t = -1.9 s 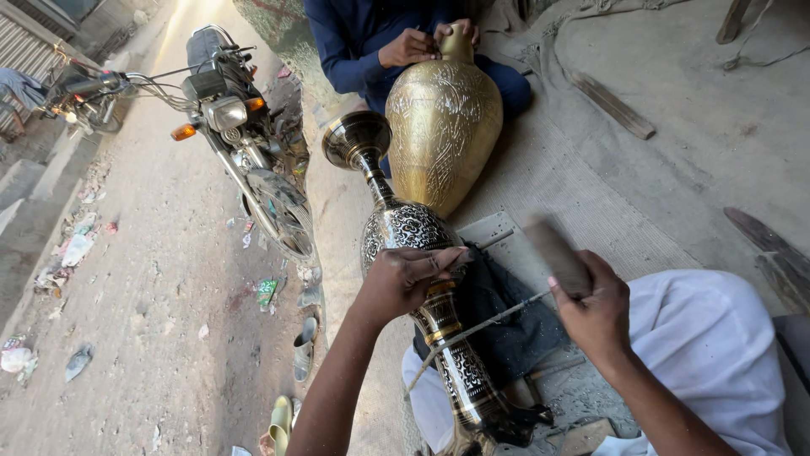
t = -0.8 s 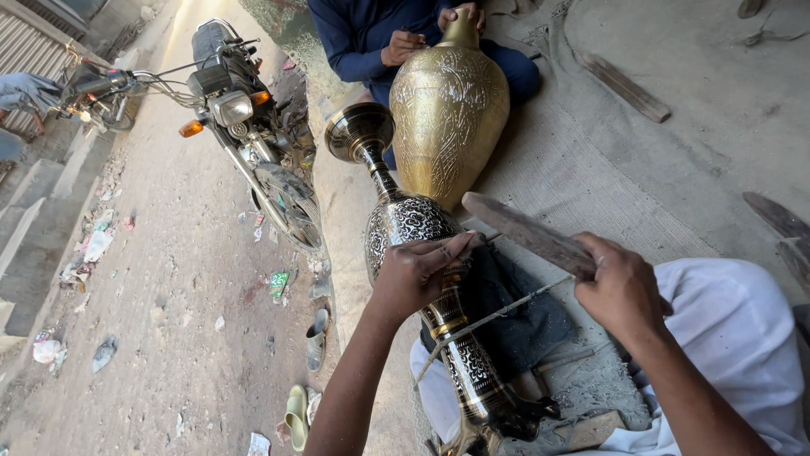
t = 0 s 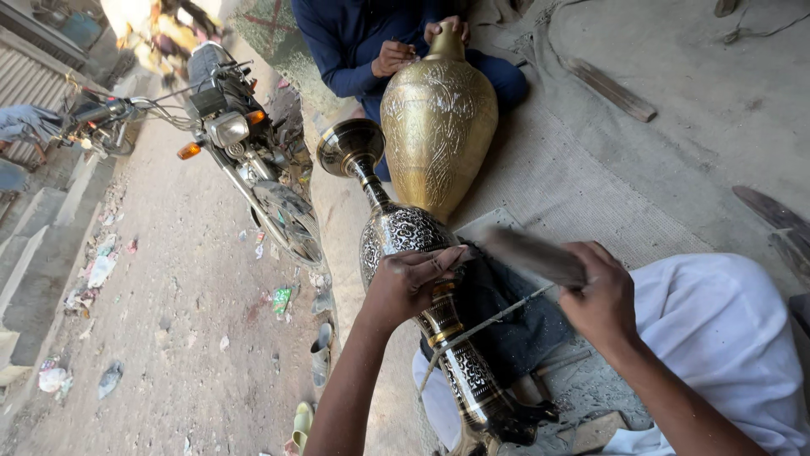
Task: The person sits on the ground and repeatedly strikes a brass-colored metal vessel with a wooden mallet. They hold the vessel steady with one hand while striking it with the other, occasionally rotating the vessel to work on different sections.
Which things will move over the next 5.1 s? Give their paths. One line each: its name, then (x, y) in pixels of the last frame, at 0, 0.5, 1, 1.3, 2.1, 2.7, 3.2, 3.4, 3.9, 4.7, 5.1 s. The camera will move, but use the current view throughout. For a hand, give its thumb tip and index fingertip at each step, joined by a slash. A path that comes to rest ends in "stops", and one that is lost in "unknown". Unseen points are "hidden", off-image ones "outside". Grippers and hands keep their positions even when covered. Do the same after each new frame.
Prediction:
wooden mallet stick: (537, 257) (562, 245) (522, 261) (534, 250) (631, 224) (512, 396) (508, 408) (511, 407) (570, 408) (546, 406) (555, 320)
small metal chisel: (458, 257) (459, 257) (450, 261) (458, 254) (437, 263) (403, 372) (394, 399) (398, 395) (375, 315) (387, 377) (415, 367)
black and brass engraved vase: (413, 246) (413, 246) (413, 246) (413, 246) (413, 246) (415, 267) (408, 270) (407, 274) (415, 276) (402, 253) (405, 250)
left hand: (442, 275)/(461, 247) (441, 277)/(462, 250) (449, 276)/(459, 256) (440, 269)/(464, 250) (427, 275)/(438, 247) (419, 374)/(399, 347) (419, 408)/(399, 380) (416, 412)/(398, 377) (399, 338)/(377, 309) (403, 382)/(381, 363) (431, 372)/(415, 352)
right hand: (566, 281)/(566, 247) (560, 279)/(565, 257) (559, 280)/(564, 253) (558, 274)/(566, 249) (555, 265)/(566, 245) (539, 452)/(533, 389) (537, 438)/(516, 416) (541, 439)/(511, 411) outside/(573, 385) (563, 393)/(554, 371) (575, 361)/(586, 327)

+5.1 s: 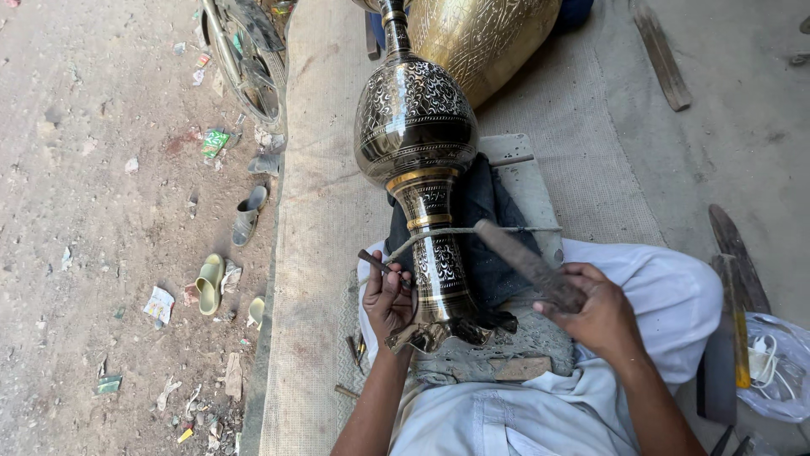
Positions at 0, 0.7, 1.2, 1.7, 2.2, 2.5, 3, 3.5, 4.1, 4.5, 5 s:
wooden mallet stick: (532, 267) (522, 322) (524, 308) (613, 281) (576, 222) (576, 201) (674, 206) (559, 222) (637, 223) (663, 226) (582, 199)
small metal chisel: (377, 263) (380, 290) (360, 270) (416, 143) (517, 171) (519, 176) (514, 178) (483, 198) (510, 179) (492, 190) (494, 175)
black and brass engraved vase: (418, 139) (427, 167) (424, 167) (435, 157) stops
left hand: (393, 274)/(381, 249) (390, 302)/(382, 273) (372, 283)/(366, 255) (433, 174)/(419, 126) (485, 188)/(524, 163) (476, 182)/(522, 169) (465, 192)/(510, 179) (474, 192)/(508, 182) (466, 186)/(507, 172) (458, 191)/(488, 179) (442, 189)/(486, 173)
right hand: (535, 308)/(555, 283) (532, 352)/(553, 335) (527, 345)/(549, 329) (586, 326)/(592, 308) (570, 276)/(595, 248) (571, 258)/(594, 232) (604, 240)/(631, 220) (615, 247)/(622, 229) (608, 238)/(629, 223) (624, 243)/(636, 220) (592, 226)/(606, 196)

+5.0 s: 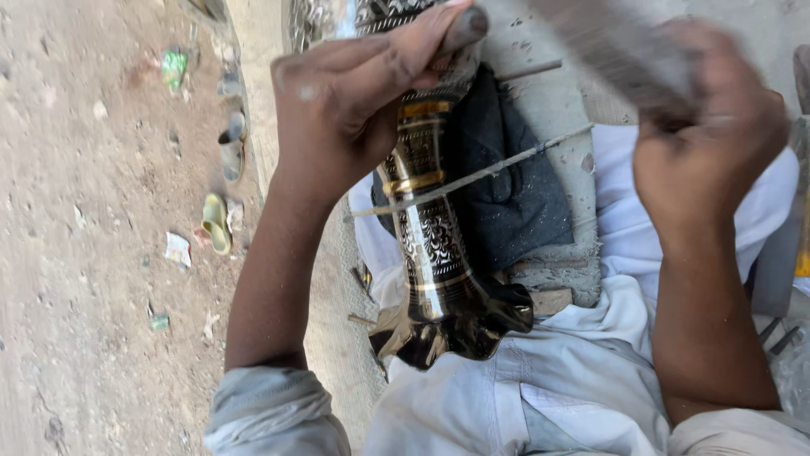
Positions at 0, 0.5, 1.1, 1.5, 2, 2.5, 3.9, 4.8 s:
wooden mallet stick: (620, 53) (744, 86) (739, 38) (628, 61) outside (486, 72) outside (291, 106)
small metal chisel: (464, 30) (430, 65) (422, 36) (387, 71) (363, 65) hidden (296, 81) hidden
left hand: (388, 74)/(444, 27) (410, 69)/(421, 39) (368, 75)/(401, 22) (368, 65)/(381, 53) (352, 68)/(368, 42) (336, 80)/(331, 80) (314, 83)/(303, 53) (317, 123)/(315, 130)
right hand: (634, 99)/(664, 39) (697, 119)/(689, 70) (681, 71)/(695, 20) (705, 84)/(688, 34) (653, 40)/outside (673, 66)/outside (598, 63)/outside (559, 54)/(522, 6)

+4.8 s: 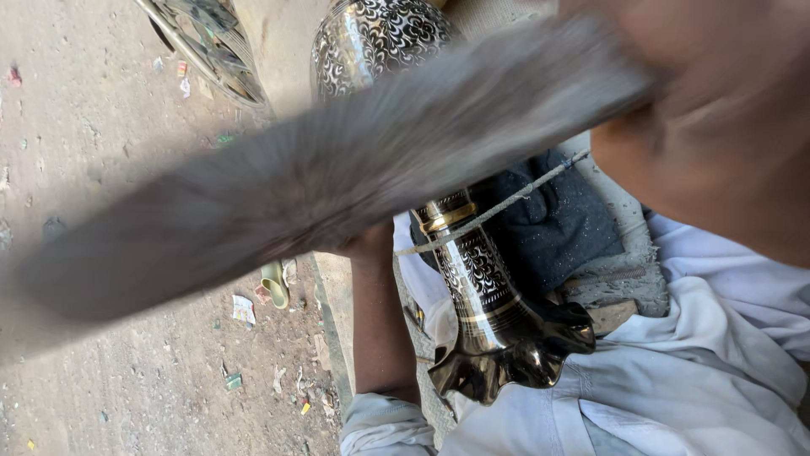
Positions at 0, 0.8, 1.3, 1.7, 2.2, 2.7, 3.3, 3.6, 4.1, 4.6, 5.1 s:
wooden mallet stick: (348, 171) (322, 149) (312, 103) (368, 137) (425, 99) (689, 26) (330, 114) (339, 173) (331, 183) (395, 177) (413, 197)
small metal chisel: hidden hidden (314, 183) (314, 184) (314, 184) (320, 149) (331, 179) hidden hidden hidden (353, 172)
left hand: (364, 177)/(363, 183) (355, 176)/(352, 180) (340, 167)/(333, 162) (345, 172)/(349, 188) (334, 177)/(294, 158) (341, 150)/(294, 126) (350, 157)/(331, 147) (355, 161)/(337, 148) (357, 167)/(340, 147) (361, 175)/(345, 149) (354, 149)/(355, 144)
right hand: (589, 78)/(544, 45) (560, 94)/(520, 62) (565, 91)/(502, 40) (532, 94)/(481, 62) (591, 112)/(556, 47) (616, 155)/(651, 114) (522, 74)/(455, 9) (466, 88)/(417, 54) (511, 107)/(453, 63) (537, 123)/(490, 75) (542, 139)/(515, 81)

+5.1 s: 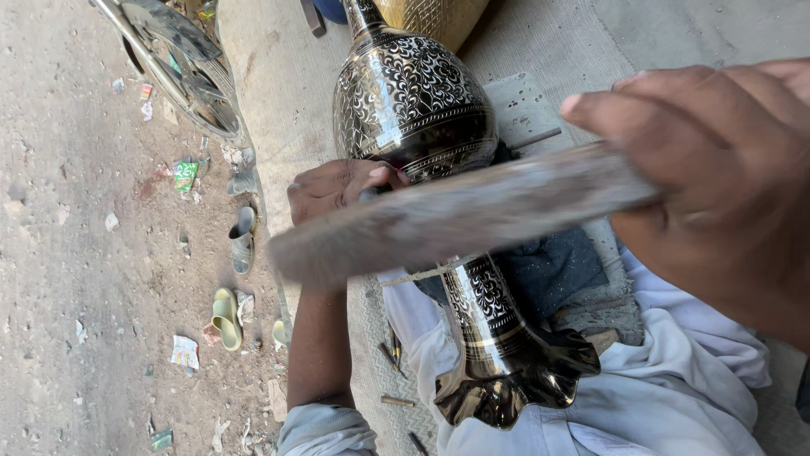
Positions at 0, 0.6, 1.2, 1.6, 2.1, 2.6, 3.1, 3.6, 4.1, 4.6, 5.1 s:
wooden mallet stick: (468, 213) (538, 89) (515, 94) (504, 123) (631, 108) (525, 151) (538, 154) outside (809, 22) (548, 150) (668, 144)
small metal chisel: (376, 194) (394, 167) (410, 159) (410, 161) (410, 162) (409, 163) (408, 164) (403, 144) (426, 159) (431, 157) (436, 154)
left hand: (380, 171)/(380, 167) (390, 171)/(397, 157) (392, 172)/(396, 144) (404, 169)/(401, 147) (387, 172)/(395, 156) (396, 180)/(400, 170) (386, 176)/(401, 152) (381, 162)/(387, 129) (398, 173)/(406, 138) (409, 174)/(418, 145) (411, 178)/(422, 146)
right hand: (593, 166)/(587, 111) (619, 103)/(598, 59) (609, 127)/(578, 77) (645, 91)/(601, 52) (663, 135)/(618, 77) (649, 146)/(623, 104) (634, 158)/(602, 115) (650, 113)/(665, 72) (648, 109)/(665, 66) (670, 157)/(643, 104) (652, 153)/(665, 105)

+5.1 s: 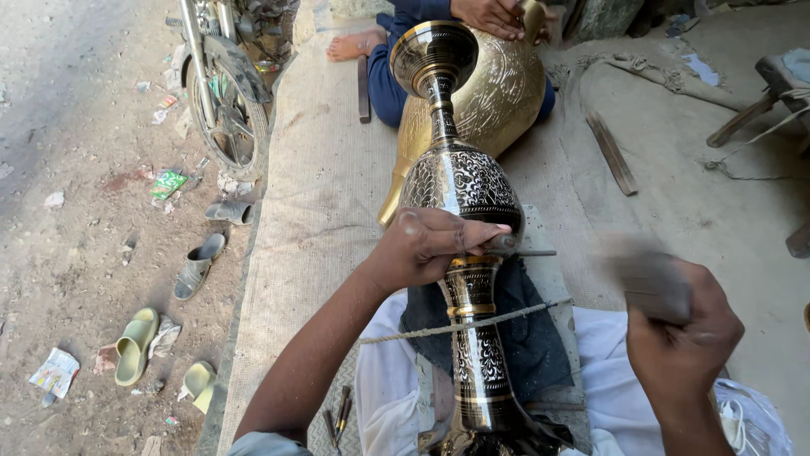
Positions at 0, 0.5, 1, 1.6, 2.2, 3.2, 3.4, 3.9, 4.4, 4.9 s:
wooden mallet stick: (649, 281) (623, 271) (586, 256) (587, 255) (586, 268) (652, 269) (668, 261) (657, 227) (684, 280) (660, 282)
small metal chisel: (499, 242) (500, 244) (494, 242) (500, 248) (498, 250) (517, 237) (519, 235) (531, 233) (531, 241) (531, 243)
left hand: (470, 253)/(496, 233) (467, 251)/(495, 235) (467, 242)/(502, 222) (479, 243)/(517, 224) (474, 245)/(514, 228) (475, 243)/(515, 230) (480, 249)/(517, 232) (491, 244)/(537, 221) (491, 246)/(535, 228) (488, 246)/(532, 231)
right hand: (638, 285)/(651, 258) (637, 297)/(629, 260) (640, 288)/(636, 255) (657, 277)/(659, 245) (646, 296)/(648, 261) (647, 297)/(647, 268) (650, 291)/(651, 262) (671, 277)/(698, 246) (651, 289)/(664, 259) (648, 306)/(649, 277)

